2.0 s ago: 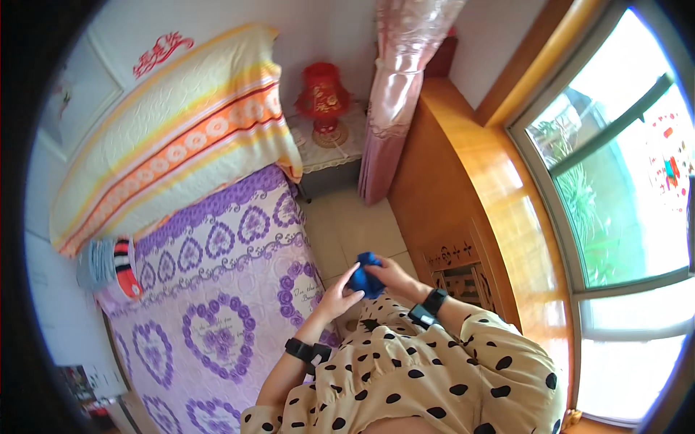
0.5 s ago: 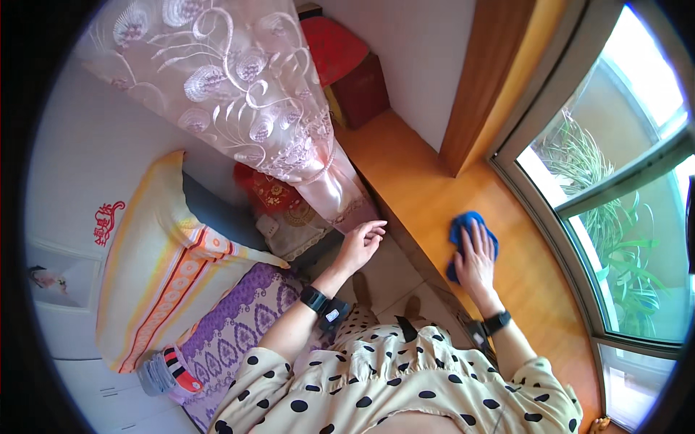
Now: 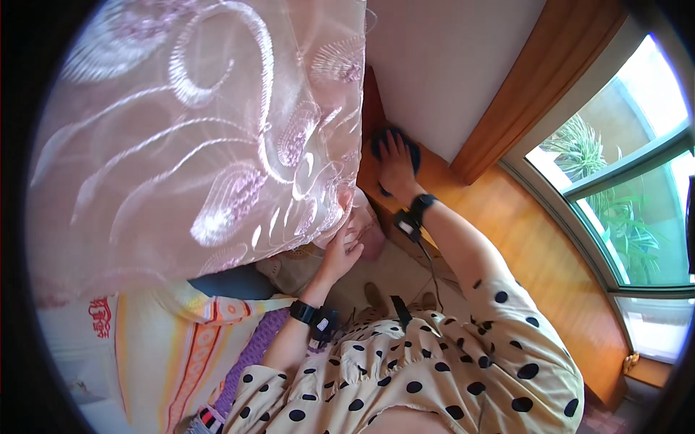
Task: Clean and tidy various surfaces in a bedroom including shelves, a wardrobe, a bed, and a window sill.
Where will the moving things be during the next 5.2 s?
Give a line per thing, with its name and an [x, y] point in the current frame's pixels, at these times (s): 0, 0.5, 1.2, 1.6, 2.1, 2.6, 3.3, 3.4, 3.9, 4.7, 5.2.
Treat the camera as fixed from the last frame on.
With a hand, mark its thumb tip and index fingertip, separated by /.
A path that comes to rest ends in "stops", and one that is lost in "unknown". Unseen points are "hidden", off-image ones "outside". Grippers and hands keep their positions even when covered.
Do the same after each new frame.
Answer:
blue cleaning cloth: [395, 150] [453, 224] [400, 178] [550, 236] [607, 86] [560, 85] hidden hidden hidden hidden hidden
pink embroidered curtain: [228, 146] [245, 158] [285, 137] [315, 122] hidden hidden hidden hidden hidden hidden hidden
left hand: [362, 246]/[351, 211] [358, 230]/[342, 204] [359, 219]/[353, 191] [376, 213]/[375, 190] [406, 225]/[409, 209] [392, 244]/[394, 231] [392, 243]/[395, 232] [385, 245]/[388, 233] [382, 243]/[384, 231] [410, 240]/[417, 227] [411, 212]/[414, 199]
right hand: [380, 162]/[386, 142] [455, 246]/[443, 228] [398, 198]/[388, 185] [544, 248]/[545, 228] [614, 116]/[617, 93] [552, 111]/[551, 84] unknown

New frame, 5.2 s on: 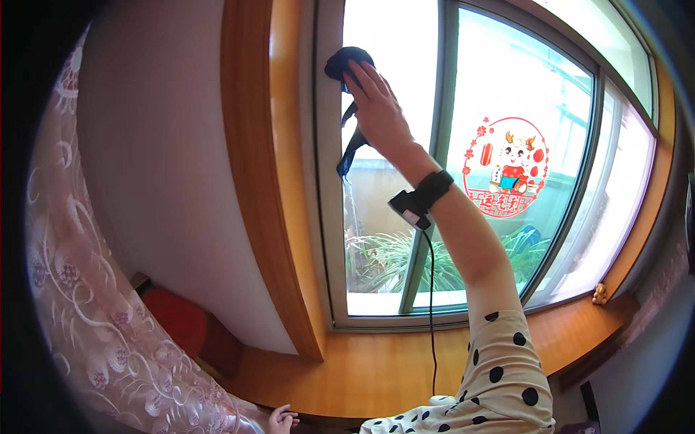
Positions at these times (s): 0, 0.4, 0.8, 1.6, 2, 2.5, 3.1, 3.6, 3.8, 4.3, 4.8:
blue cleaning cloth: [349, 69] [535, 89] [445, 84] [457, 311] [557, 196] [524, 168] [480, 161] [575, 161] [490, 206] [494, 206] [493, 212]
left hand: [292, 415]/[290, 405] [313, 398]/[314, 387] [352, 381]/[356, 370] [428, 388]/[440, 373] [390, 378]/[397, 369] [381, 374]/[386, 366] [385, 364]/[391, 357] [400, 364]/[404, 357] stops
right hand: [373, 98]/[356, 74] [534, 98]/[537, 75] [434, 111]/[434, 86] [470, 308]/[461, 293] [557, 198]/[571, 188] [519, 180]/[519, 165] [475, 169]/[464, 159] [558, 165]/[566, 158] [488, 212]/[489, 195] [497, 216]/[506, 203] [488, 223]/[493, 210]

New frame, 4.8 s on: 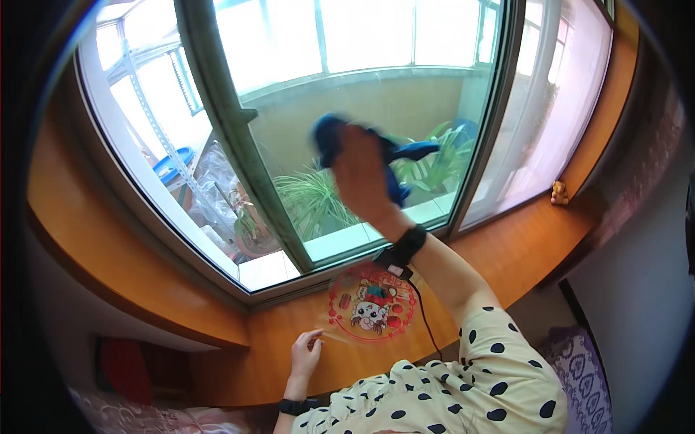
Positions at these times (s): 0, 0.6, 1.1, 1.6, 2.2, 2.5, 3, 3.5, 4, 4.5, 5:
blue cleaning cloth: [350, 143] [433, 125] [297, 151] outside [257, 3] [169, 61] [465, 13] [353, 155] [157, 263] [264, 308] [372, 271]
left hand: [319, 341]/[322, 332] [321, 333]/[324, 324] [323, 340]/[326, 332] [312, 362]/[313, 355] [307, 358]/[309, 350] [310, 355]/[311, 347] [312, 350]/[315, 342] [314, 364]/[315, 355] [305, 376]/[306, 368] [307, 380]/[307, 371] [321, 351]/[318, 334]
right hand: [346, 161]/[349, 140] [413, 135]/[430, 115] [310, 168]/[297, 156] [353, 15]/outside [275, 13]/outside [204, 67]/[189, 49] [451, 3]/outside [351, 157]/[370, 138] [188, 215]/[167, 197] [284, 304]/[262, 304] [379, 281]/[359, 275]

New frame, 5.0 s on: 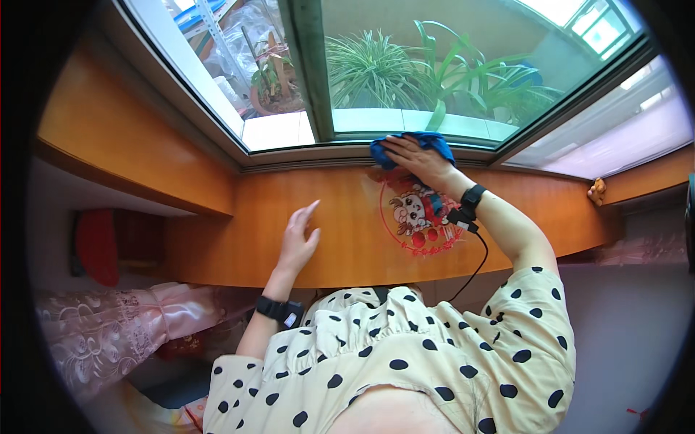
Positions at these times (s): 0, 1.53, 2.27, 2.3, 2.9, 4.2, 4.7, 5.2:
blue cleaning cloth: [413, 150] [543, 312] stops
round red dragon window sticker: [421, 214] [439, 211] [475, 158] [473, 157] [484, 173] stops
left hand: [316, 228]/[318, 207] [426, 192]/[439, 170] [392, 135]/[390, 133] [391, 134]/[389, 132] [440, 187]/[418, 163] [468, 202]/[480, 163] [463, 203]/[474, 161] [462, 201]/[470, 158]
right hand: [407, 166]/[387, 151] [475, 204]/[475, 195] [530, 158]/[530, 149] [529, 157]/[529, 148] [530, 167]/[540, 154] [500, 140]/[532, 104] [519, 136]/[547, 104] [520, 139]/[548, 110]

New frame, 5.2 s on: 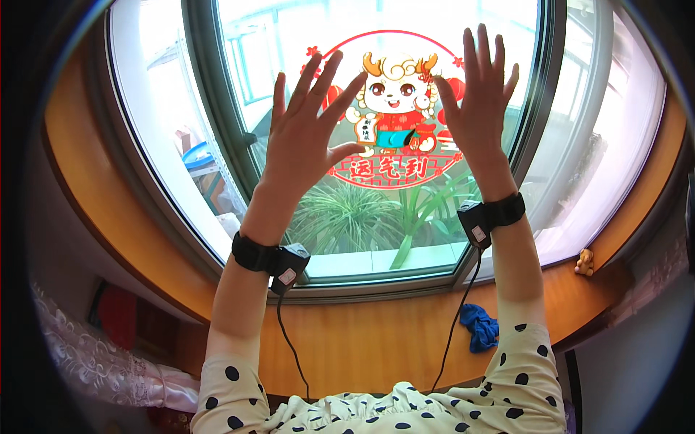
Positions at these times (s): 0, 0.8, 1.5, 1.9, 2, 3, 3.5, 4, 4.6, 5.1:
blue cleaning cloth: [479, 327] [479, 327] [479, 327] [479, 327] [479, 327] [479, 327] [479, 327] [479, 327] [486, 309] [481, 311]
round red dragon window sticker: [392, 110] [392, 100] [390, 110] [387, 106] [388, 103] [385, 113] [385, 113] [385, 113] [385, 113] [384, 314]
left hand: [361, 154]/[368, 79] [345, 165]/[356, 94] [338, 179]/[352, 104] [340, 180]/[347, 107] [342, 176]/[346, 102] [333, 173]/[336, 104] [331, 174]/[342, 115] [329, 254]/[340, 214] [335, 304]/[324, 273] [368, 370]/[381, 328]
right hand: [434, 76]/[463, 33] [417, 151]/[409, 119] [414, 146]/[411, 113] [410, 143]/[411, 110] [413, 138]/[414, 104] [415, 134]/[415, 96] [407, 144]/[407, 110] [410, 233]/[400, 211] [466, 304]/[476, 283] [482, 325]/[483, 309]

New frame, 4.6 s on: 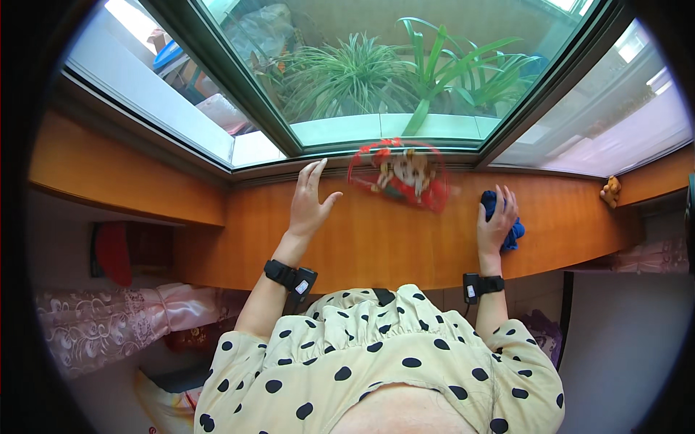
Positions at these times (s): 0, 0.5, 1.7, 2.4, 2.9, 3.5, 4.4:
blue cleaning cloth: [502, 218] [495, 216] [499, 203] [272, 243] [484, 237] [306, 268] [361, 220]
round red dragon window sticker: [402, 175] [402, 246] [335, 261] [240, 230] [247, 231] [247, 241] [269, 236]
left hand: [340, 193]/[327, 159] [373, 265]/[389, 220] [293, 264]/[298, 259] [225, 260]/[230, 256] [219, 249]/[229, 245] [237, 257]/[233, 243] [242, 229]/[232, 209]
right hand: [482, 206]/[497, 187] [493, 232]/[497, 215] [499, 209]/[505, 197] [296, 264]/[277, 252] [471, 239]/[477, 221] [333, 281]/[316, 277] [373, 239]/[366, 221]

